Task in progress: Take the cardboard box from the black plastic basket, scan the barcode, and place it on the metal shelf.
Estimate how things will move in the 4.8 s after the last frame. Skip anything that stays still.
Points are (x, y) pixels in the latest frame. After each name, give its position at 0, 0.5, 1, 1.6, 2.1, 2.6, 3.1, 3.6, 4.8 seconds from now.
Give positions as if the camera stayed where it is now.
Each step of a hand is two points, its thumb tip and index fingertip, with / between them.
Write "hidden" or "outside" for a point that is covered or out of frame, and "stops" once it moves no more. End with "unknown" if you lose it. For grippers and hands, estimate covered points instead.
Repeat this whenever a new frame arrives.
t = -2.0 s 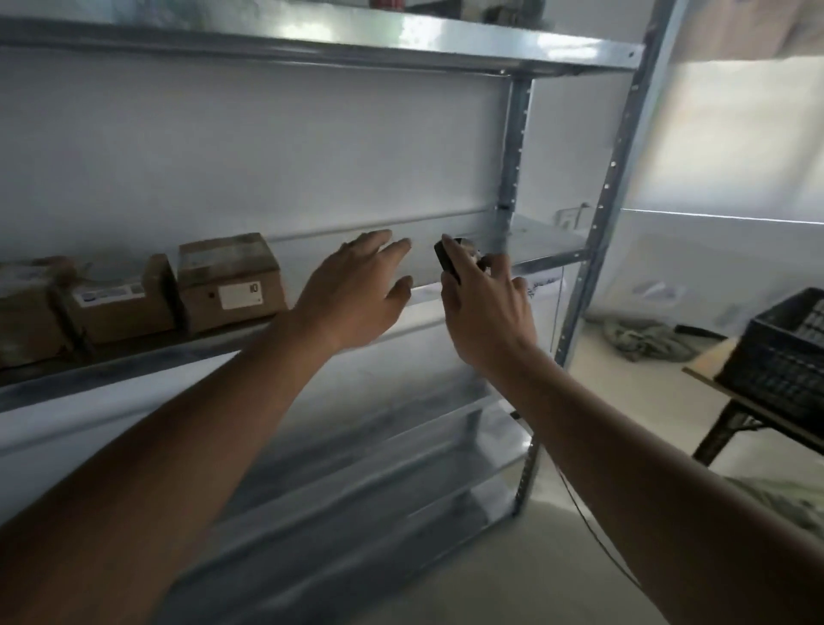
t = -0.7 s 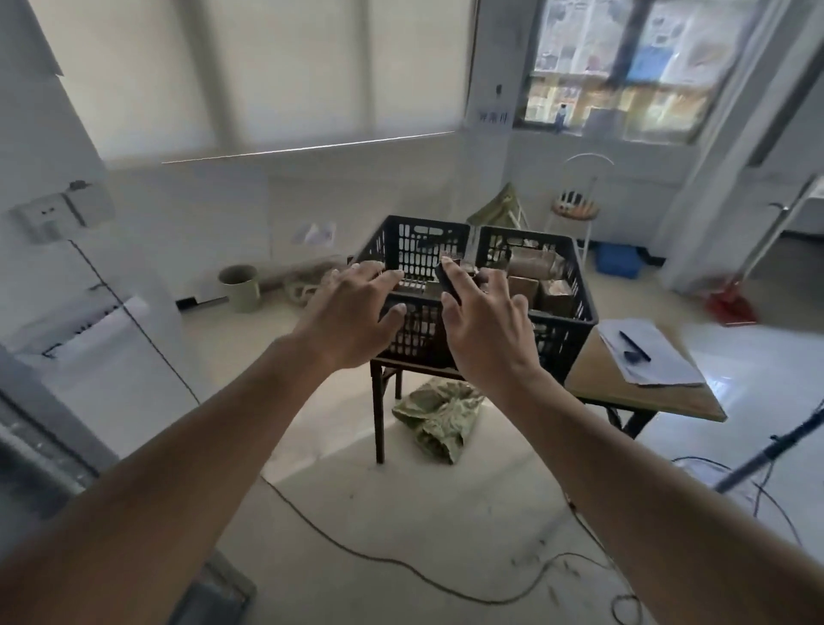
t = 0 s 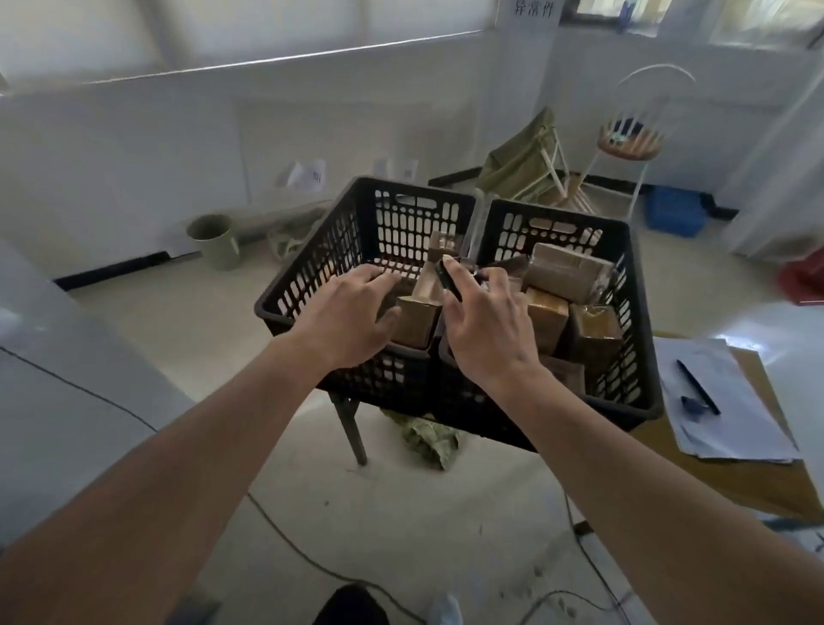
black handheld barcode scanner: (453, 277) (447, 259) (459, 256) (460, 247) (467, 246) (462, 234) (459, 236) (433, 225) (399, 221)
cardboard box with blue-marked label and 0836 sticker: (415, 320) (415, 320) (423, 313) (412, 283) (418, 265) (411, 255) (414, 243) (412, 201) (372, 178)
left hand: (400, 306)/(395, 270) (413, 290)/(417, 262) (435, 323)/(428, 301) (395, 255)/(409, 247) (420, 263)/(409, 242) (381, 232)/(383, 228) (410, 261)/(395, 222) (395, 225)/(396, 178) (352, 200)/(361, 137)
right hand: (446, 289)/(453, 253) (440, 264)/(449, 242) (450, 261)/(459, 240) (452, 253)/(461, 229) (461, 252)/(469, 228) (454, 241)/(463, 217) (452, 245)/(459, 221) (431, 227)/(429, 205) (395, 219)/(389, 205)

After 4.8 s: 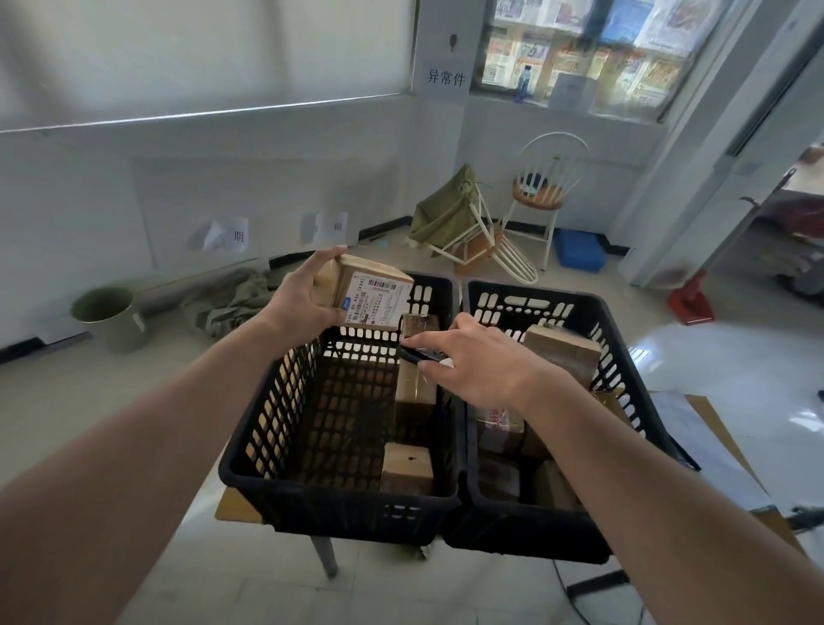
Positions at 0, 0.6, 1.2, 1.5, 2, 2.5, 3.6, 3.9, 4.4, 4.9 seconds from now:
black handheld barcode scanner: (418, 354) (414, 269) (365, 233) (276, 275) hidden hidden hidden hidden hidden hidden
cardboard box with blue-marked label and 0836 sticker: (367, 292) (358, 303) (313, 298) (210, 354) hidden hidden hidden hidden hidden hidden
left hand: (343, 319)/(351, 248) (335, 288)/(319, 245) (282, 258)/(269, 261) (139, 317)/(97, 328) unknown
right hand: (417, 356)/(401, 333) (413, 274)/(408, 237) (378, 246)/(352, 204) (297, 291)/(252, 233) unknown

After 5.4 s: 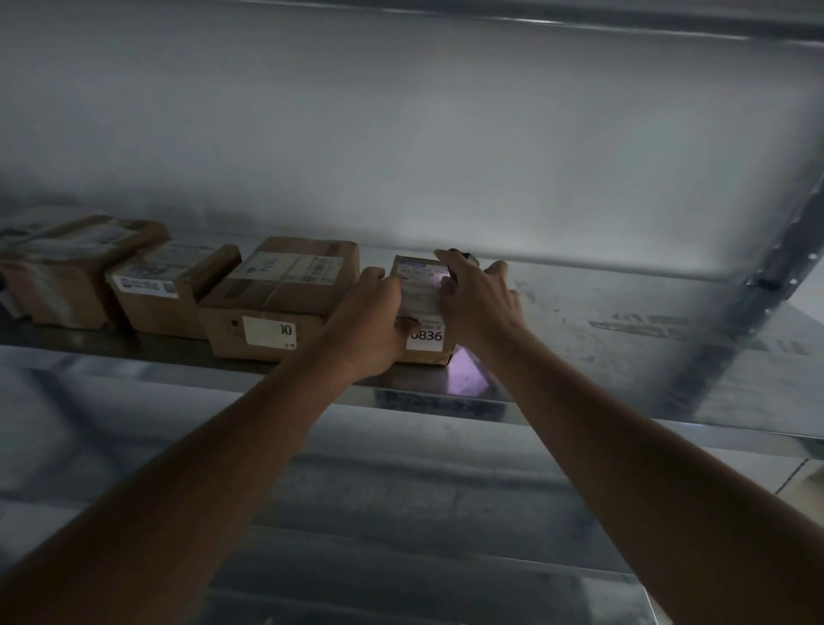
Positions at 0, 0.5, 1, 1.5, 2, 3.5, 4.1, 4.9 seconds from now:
black handheld barcode scanner: (461, 262) (454, 252) (567, 312) outside hidden hidden hidden hidden
cardboard box with blue-marked label and 0836 sticker: (424, 309) (411, 310) (392, 295) (392, 295) hidden hidden hidden hidden
left hand: (413, 322)/(405, 291) (389, 313)/(391, 284) (496, 323)/(487, 278) outside outside outside outside outside
right hand: (448, 276)/(441, 245) (445, 265)/(432, 231) (559, 320)/(567, 272) outside unknown

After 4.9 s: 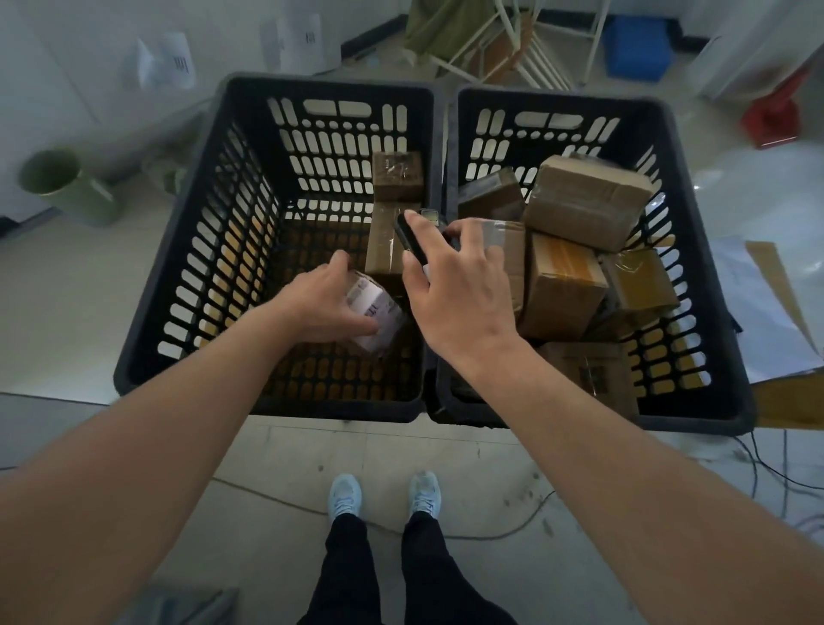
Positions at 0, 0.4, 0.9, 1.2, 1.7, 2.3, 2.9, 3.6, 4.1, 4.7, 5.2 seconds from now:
black handheld barcode scanner: (418, 238) (387, 220) (311, 174) (260, 154) (162, 89) (128, 63) (297, 104) (280, 191) (260, 273) (310, 306) hidden
small cardboard box marked 7917: (373, 313) (321, 292) (219, 149) (164, 34) outside outside outside outside outside hidden hidden
left hand: (380, 327)/(360, 266) (311, 279)/(315, 254) (207, 181)/(200, 133) (179, 119)/(161, 43) (122, 52)/outside (73, 19)/outside (140, 39)/outside (65, 105)/outside (26, 159)/outside outside unknown
right hand: (410, 253)/(417, 205) (375, 235)/(387, 180) (299, 180)/(304, 114) (241, 148)/(240, 85) (127, 85)/(129, 21) (97, 62)/outside (282, 106)/(219, 28) (249, 211)/(162, 102) (218, 304)/(138, 198) (251, 352)/(143, 203) unknown

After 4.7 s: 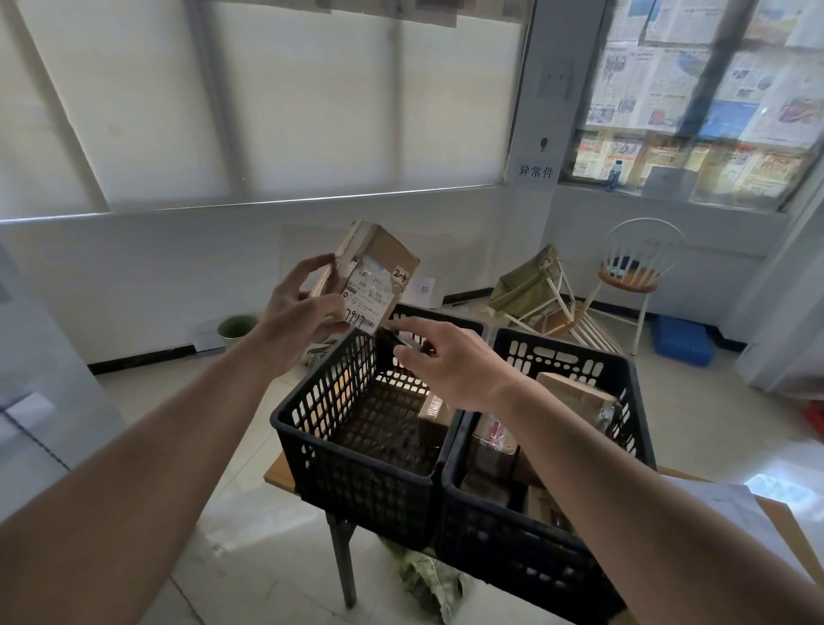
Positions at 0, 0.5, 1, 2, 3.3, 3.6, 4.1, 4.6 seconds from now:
black handheld barcode scanner: (409, 340) (344, 249) outside hidden hidden hidden hidden hidden
small cardboard box marked 7917: (372, 276) (274, 250) outside hidden hidden hidden hidden hidden
left hand: (344, 317)/(341, 262) (248, 314)/(221, 222) outside unknown
right hand: (398, 340)/(387, 314) (343, 252)/(338, 206) outside unknown

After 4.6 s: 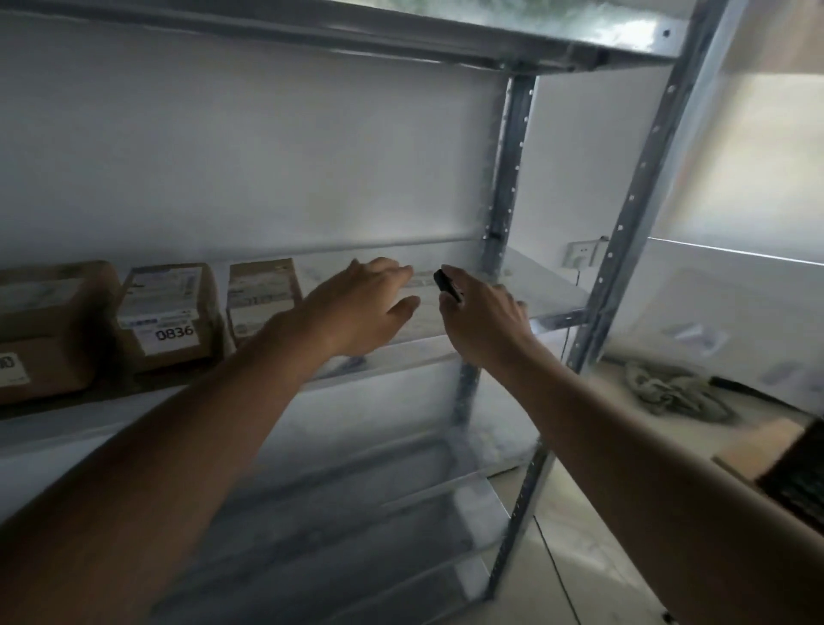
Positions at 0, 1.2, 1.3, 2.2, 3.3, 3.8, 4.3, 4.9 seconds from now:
black handheld barcode scanner: (449, 285) outside outside outside outside outside outside outside
left hand: (416, 298)/(408, 270) outside outside outside outside outside outside outside
right hand: (444, 288)/(440, 264) outside outside outside outside outside outside outside

